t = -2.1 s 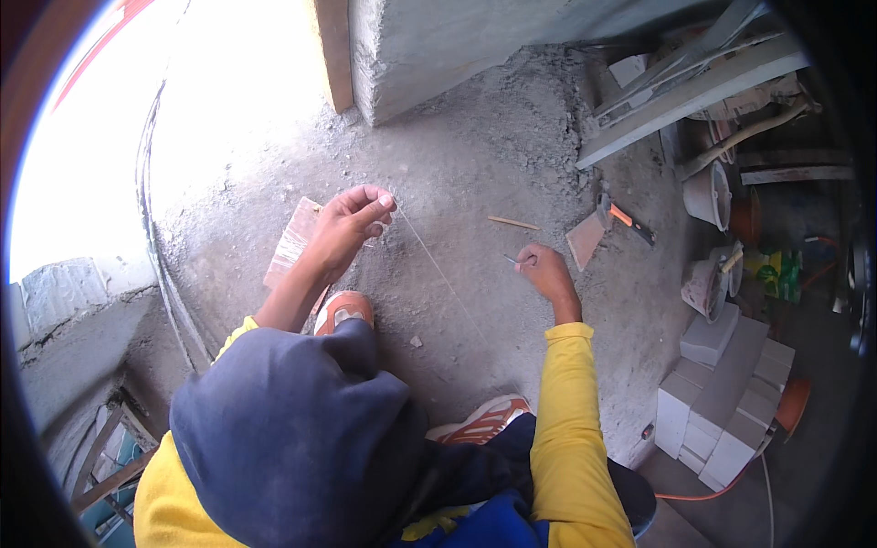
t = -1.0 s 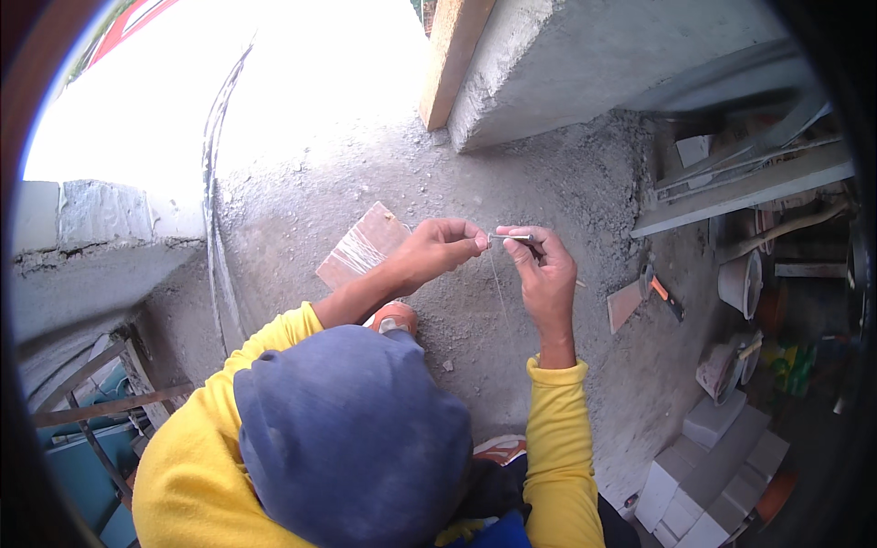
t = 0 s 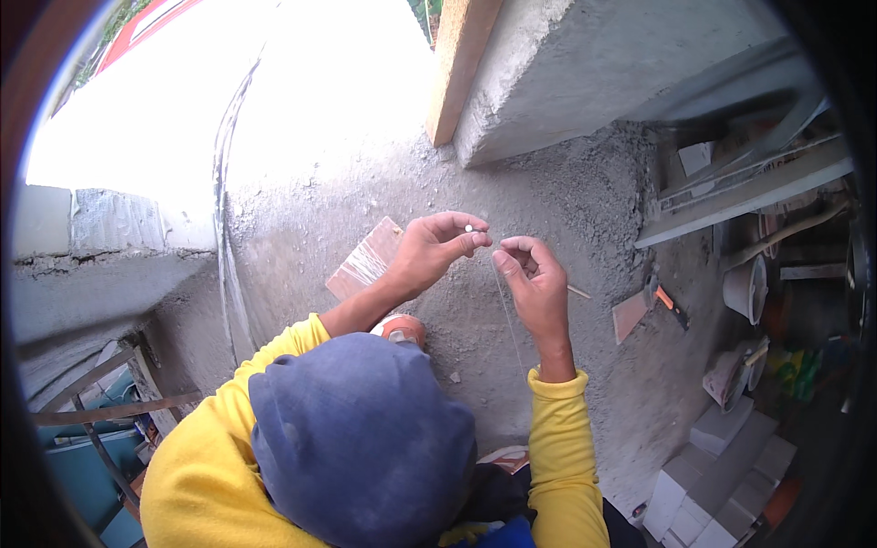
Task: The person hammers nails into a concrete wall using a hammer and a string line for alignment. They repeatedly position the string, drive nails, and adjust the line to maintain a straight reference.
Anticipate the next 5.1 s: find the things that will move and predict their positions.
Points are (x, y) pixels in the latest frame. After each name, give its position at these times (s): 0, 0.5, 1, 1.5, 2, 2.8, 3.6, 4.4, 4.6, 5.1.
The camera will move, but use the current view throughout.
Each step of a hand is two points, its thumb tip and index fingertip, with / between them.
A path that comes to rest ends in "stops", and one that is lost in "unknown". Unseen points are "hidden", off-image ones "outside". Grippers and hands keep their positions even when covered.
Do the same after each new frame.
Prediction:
steel nail: (471, 230) (457, 221) (455, 211) (410, 142) (407, 131) (425, 147) (436, 114) (455, 118) (459, 111) (462, 100)
thin white string line: (503, 299) (485, 239) (496, 227) (439, 145) (435, 132) (479, 208) (505, 235) (519, 207) (524, 200) (530, 197)
claw hammer with orange and black handle: (666, 299) (666, 299) (666, 299) (666, 299) (666, 299) (666, 299) (666, 299) (664, 322) (663, 330) (622, 329)
left hand: (481, 238)/(484, 228) (467, 226)/(474, 222) (473, 223)/(477, 217) (422, 147)/(427, 133) (421, 134)/(426, 122) (444, 149)/(446, 139) (455, 115)/(453, 107) (469, 121)/(469, 115) (476, 112)/(476, 109) (476, 102)/(479, 97)
right hand: (497, 256)/(503, 244) (498, 248)/(496, 250) (515, 234)/(513, 237) (447, 150)/(442, 156) (437, 128)/(435, 131) (463, 155)/(457, 155) (618, 317)/(614, 317) (672, 334)/(678, 329) (675, 356)/(680, 351) (643, 364)/(641, 368)

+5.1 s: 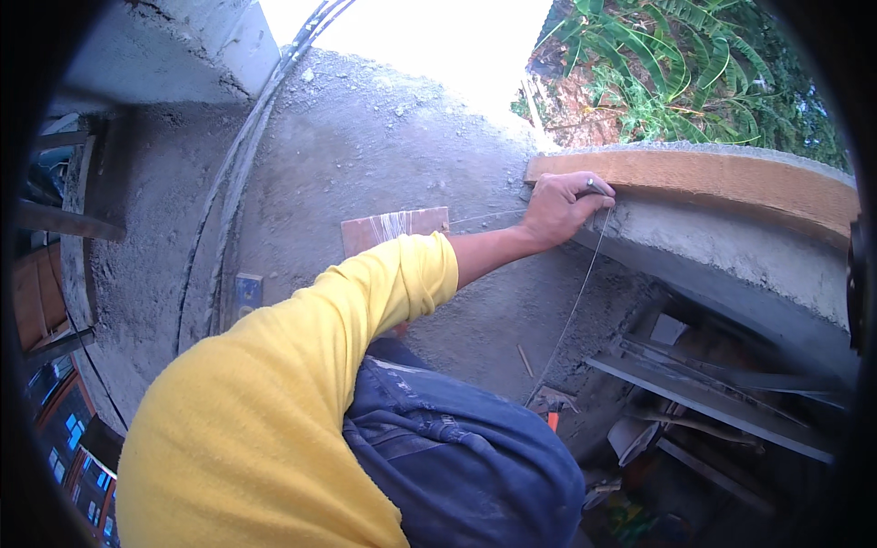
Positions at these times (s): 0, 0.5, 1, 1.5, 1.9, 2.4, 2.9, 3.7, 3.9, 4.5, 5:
thin white string line: (578, 299) (577, 298) (576, 301) (591, 259) (592, 265) (594, 261) (594, 257) (598, 258) (595, 258) (591, 258) (587, 276)
claw hammer with orange and black handle: (552, 422) (580, 412) (587, 402) (548, 239) (499, 233) (487, 225) (559, 221) (520, 195) (565, 218) (564, 216) (474, 225)
right hand: (544, 453)/(539, 454) (567, 439)/(562, 432) (566, 442)/(569, 423) (540, 315)/(575, 268) (528, 327)/(544, 261) (523, 315)/(533, 251) (547, 308)/(569, 243) (522, 299)/(540, 234) (558, 313)/(577, 247) (551, 299)/(577, 246) (514, 312)/(529, 248)

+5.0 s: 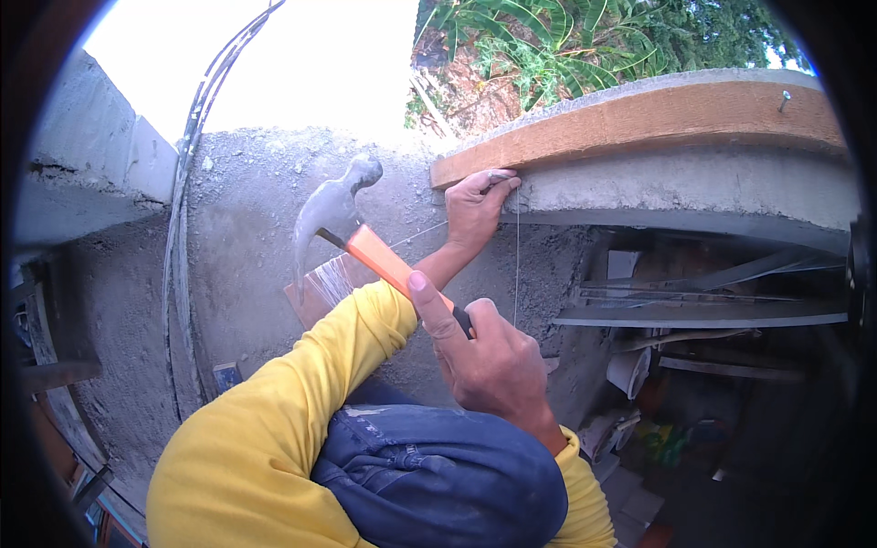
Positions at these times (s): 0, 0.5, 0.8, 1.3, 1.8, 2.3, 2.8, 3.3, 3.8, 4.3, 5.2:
thin white string line: (518, 253) (516, 230) (514, 277) (496, 279) (501, 257) (514, 256) (516, 259) (511, 257) (501, 257) stops
claw hammer with orange and black handle: (388, 266) (491, 260) (584, 343) (534, 337) stops
left hand: (512, 183)/(512, 176) (510, 189)/(509, 179) (507, 187)/(508, 177) (499, 185)/(496, 171) (501, 190)/(501, 172) (498, 200)/(502, 181) (494, 195)/(500, 181) (495, 202)/(506, 178) (495, 202)/(504, 181) (492, 198)/(500, 178) (488, 191)/(497, 175)
right hand: (456, 317)/(446, 261) (500, 314)/(519, 271) (564, 363)/(576, 358) (513, 343)/(520, 335) (513, 332)/(503, 331) (531, 327)/(521, 326) (533, 338)/(523, 338) (526, 329)/(519, 329) (511, 336)/(504, 331) (505, 349)/(499, 343) (512, 339)/(504, 339)

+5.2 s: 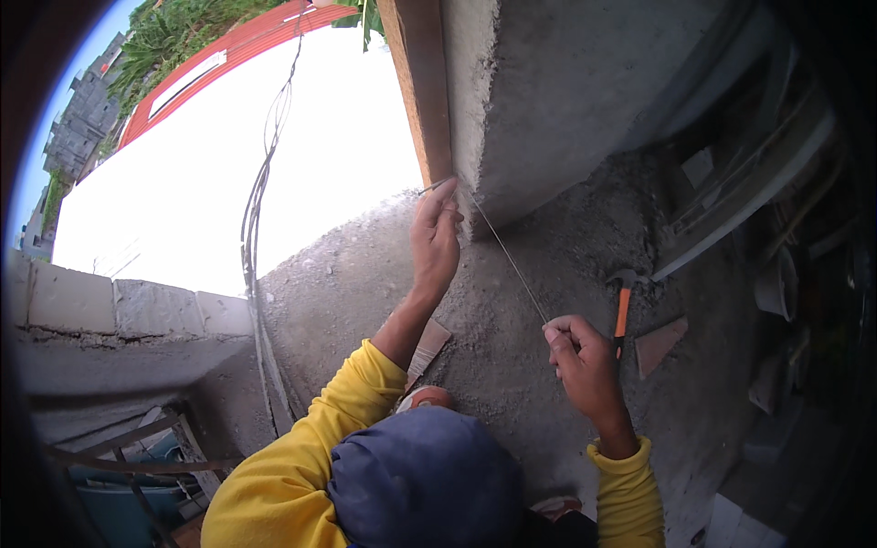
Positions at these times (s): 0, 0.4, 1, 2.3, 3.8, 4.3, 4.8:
thin white string line: (507, 255) (507, 258) (506, 260) (492, 253) (519, 317) stops
left hand: (449, 203)/(453, 183) (455, 204)/(457, 186) (452, 200)/(452, 180) (446, 193)/(447, 174) (442, 196)/(442, 176) (391, 204)/(392, 178) (445, 268)/(435, 273)
right hand: (550, 332)/(549, 335) (547, 339)/(549, 333) (542, 332)/(545, 336) (529, 336)/(527, 330) (695, 384)/(700, 380) (709, 510)/(709, 516) (697, 520)/(693, 521)

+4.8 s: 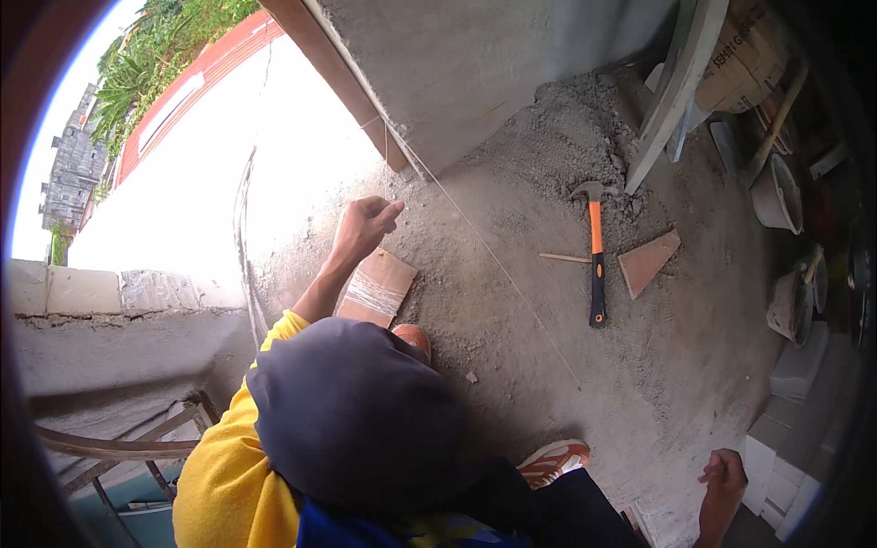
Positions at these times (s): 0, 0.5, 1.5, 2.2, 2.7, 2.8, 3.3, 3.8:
left hand: (398, 207)/(394, 216) (356, 248)/(357, 245) (398, 254)/(402, 258) (405, 223)/(407, 227) (482, 198)/(473, 197) (501, 197)/(490, 196) (514, 236)/(496, 230) (738, 287)/(725, 265)
right hand: (718, 460)/(713, 461) (695, 370)/(705, 370) (679, 453)/(683, 449) outside (700, 487)/(703, 490) (707, 486)/(712, 492) (726, 472)/(732, 478) (737, 464)/(740, 469)

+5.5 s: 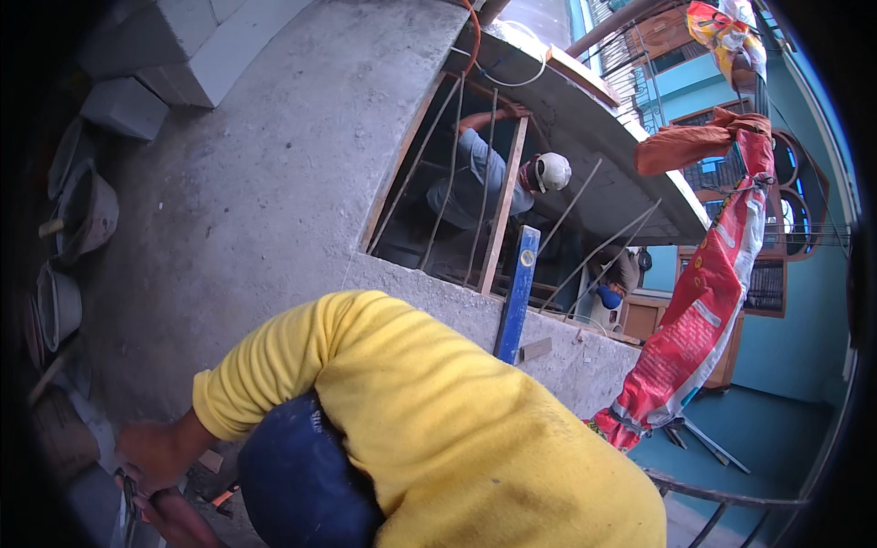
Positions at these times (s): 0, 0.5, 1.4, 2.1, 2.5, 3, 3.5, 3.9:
tape measure: (130, 486) hidden outside outside outside outside stops
right hand: (150, 491)/(145, 474) (175, 465)/(171, 456) (194, 488)/(185, 482) (205, 502)/(198, 496) (209, 504)/(203, 497) (209, 490)/(193, 477) (220, 517)/(211, 509) (220, 508)/(215, 503)

